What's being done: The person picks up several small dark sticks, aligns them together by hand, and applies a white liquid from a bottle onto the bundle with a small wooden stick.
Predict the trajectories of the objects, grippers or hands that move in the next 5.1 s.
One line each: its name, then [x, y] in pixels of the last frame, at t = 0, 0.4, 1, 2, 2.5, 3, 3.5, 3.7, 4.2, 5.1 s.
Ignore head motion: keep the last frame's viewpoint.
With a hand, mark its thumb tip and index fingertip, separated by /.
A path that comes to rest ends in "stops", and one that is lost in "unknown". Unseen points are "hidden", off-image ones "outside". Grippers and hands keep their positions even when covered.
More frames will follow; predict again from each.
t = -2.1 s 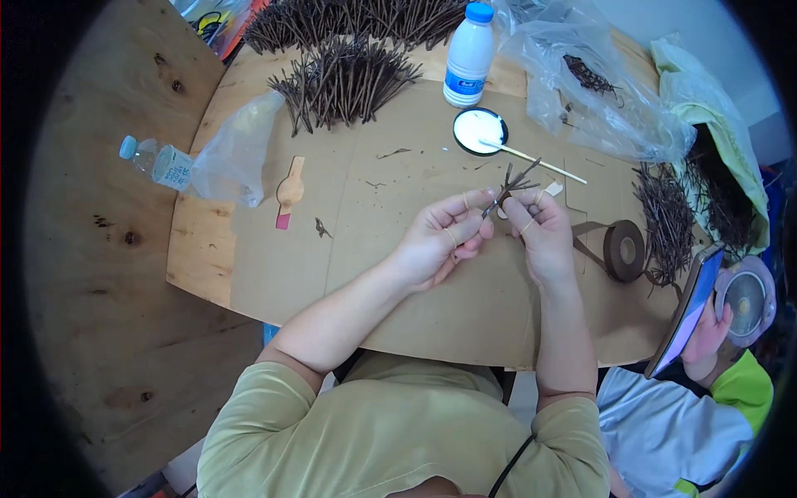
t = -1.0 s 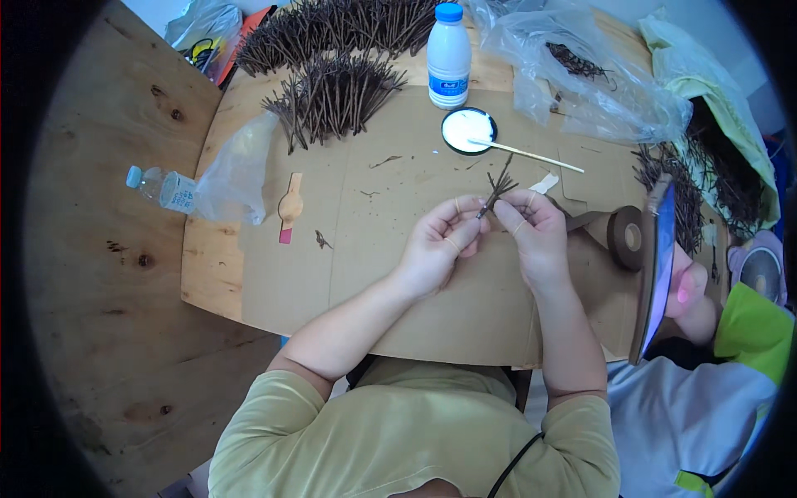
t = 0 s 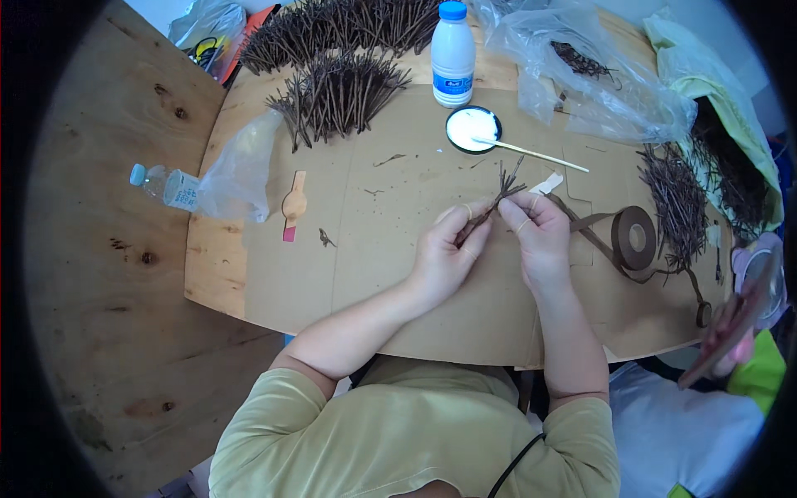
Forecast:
branched bundle of dark twigs: [492, 207] [494, 201] [481, 238] [474, 255] [476, 257] [468, 238] [462, 248] [469, 251] [471, 241] [478, 233]
roll of brown tape: [634, 238] [632, 238] [632, 241] [627, 246] [634, 254] stops
left hand: [482, 225]/[484, 206] [479, 221]/[487, 205] [485, 229]/[483, 211] [460, 231]/[475, 217] [448, 231]/[469, 201] [472, 229]/[471, 193] [469, 237]/[472, 209] [471, 239]/[472, 179] [474, 223]/[467, 179] [472, 212]/[473, 172]
right hand: [506, 205]/[503, 196] [510, 206]/[505, 194] [487, 236]/[485, 235] [486, 250]/[480, 249] [485, 257]/[476, 267] [476, 248]/[478, 245] [479, 258]/[477, 254] [478, 258]/[471, 258] [476, 244]/[473, 243] [485, 245]/[479, 244]

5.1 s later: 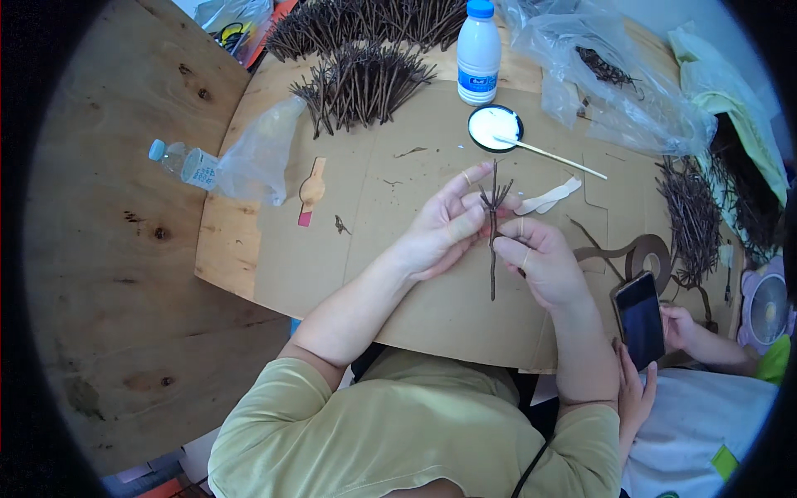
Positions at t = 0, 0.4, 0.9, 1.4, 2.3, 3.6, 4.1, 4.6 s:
branched bundle of dark twigs: [493, 229] [483, 232] [480, 236] [485, 225] [484, 230] [492, 211] [488, 214] [488, 204]
left hand: [488, 207]/[492, 169] [484, 214]/[488, 186] [474, 219]/[492, 172] [482, 207]/[489, 198] [492, 223]/[490, 194] [492, 216]/[496, 201] stops

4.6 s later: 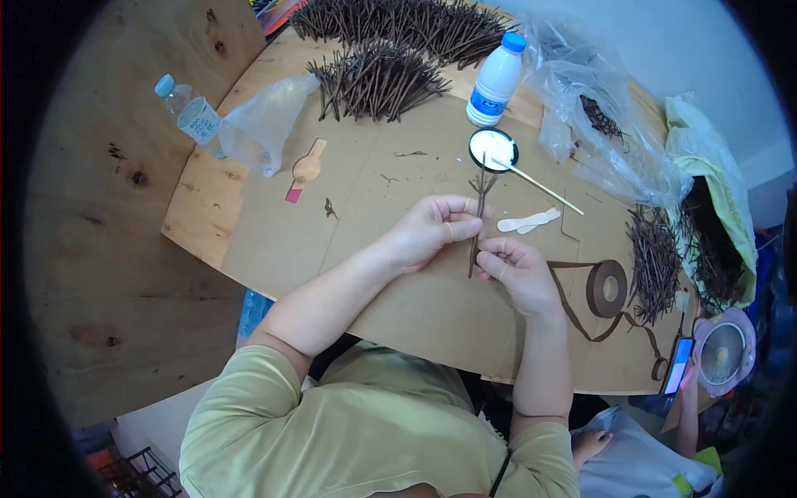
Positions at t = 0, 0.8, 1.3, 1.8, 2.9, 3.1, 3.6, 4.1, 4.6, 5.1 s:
branched bundle of dark twigs: [479, 215] [482, 216] [486, 204] [493, 206] [485, 207] [488, 204] [480, 202] [479, 201] [485, 198] [477, 196]

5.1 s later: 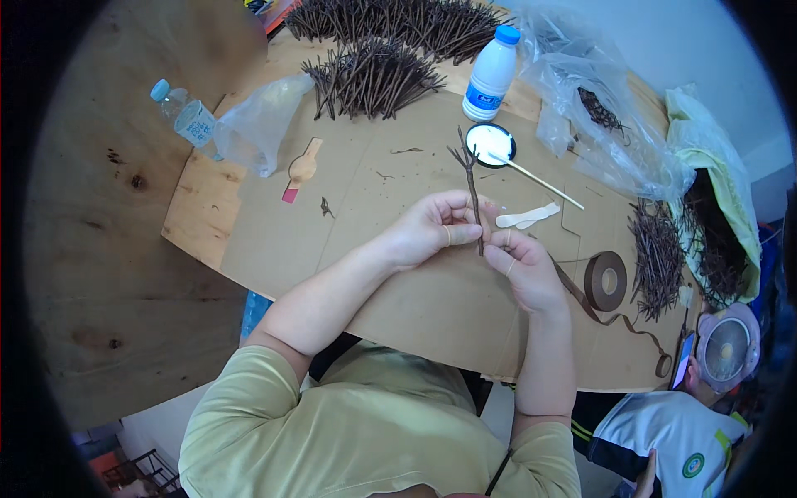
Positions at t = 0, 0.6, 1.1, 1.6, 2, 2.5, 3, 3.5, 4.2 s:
branched bundle of dark twigs: [473, 192] [440, 242] [454, 260] [446, 255] [446, 252] [442, 236] [439, 238] [440, 237] [446, 249]
left hand: [481, 232]/[496, 211] [471, 224]/[484, 227] [478, 232]/[489, 219] [478, 220]/[489, 214] [477, 219]/[487, 213] [464, 196]/[472, 196] [464, 195]/[479, 197] [464, 197]/[476, 198] [482, 215]/[490, 208]
right hand: [487, 249]/[482, 248] [495, 238]/[498, 228] [506, 234]/[511, 221] [513, 232]/[522, 224] [527, 234]/[529, 233] [540, 180]/[542, 176] [542, 189]/[541, 184] [539, 169]/[538, 166] [497, 223]/[496, 219]

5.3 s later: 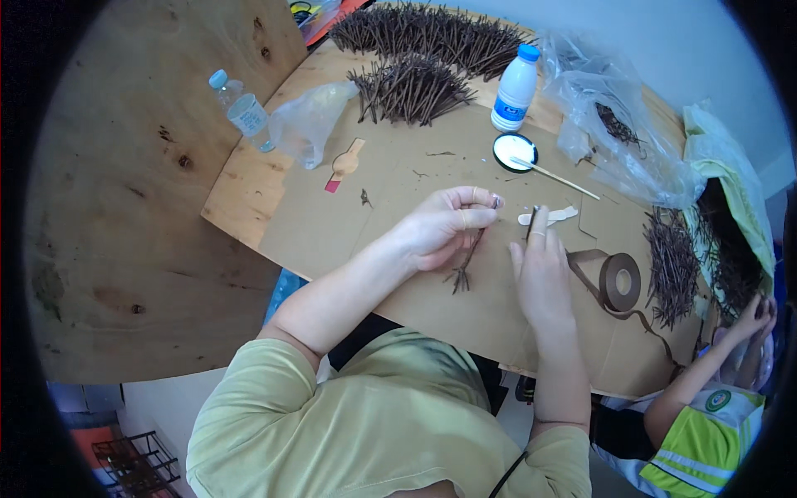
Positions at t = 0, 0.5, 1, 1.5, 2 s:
branched bundle of dark twigs: [472, 250] [491, 257] [493, 258] [493, 262] [493, 268]
left hand: [493, 214]/[497, 205] [504, 225]/[499, 208] [499, 226]/[493, 213] [503, 227]/[493, 215] [507, 233]/[499, 225]
right hand: [518, 243]/[547, 205] [480, 278]/[523, 239] [493, 274]/[527, 241] [497, 276]/[531, 245] [494, 283]/[512, 243]

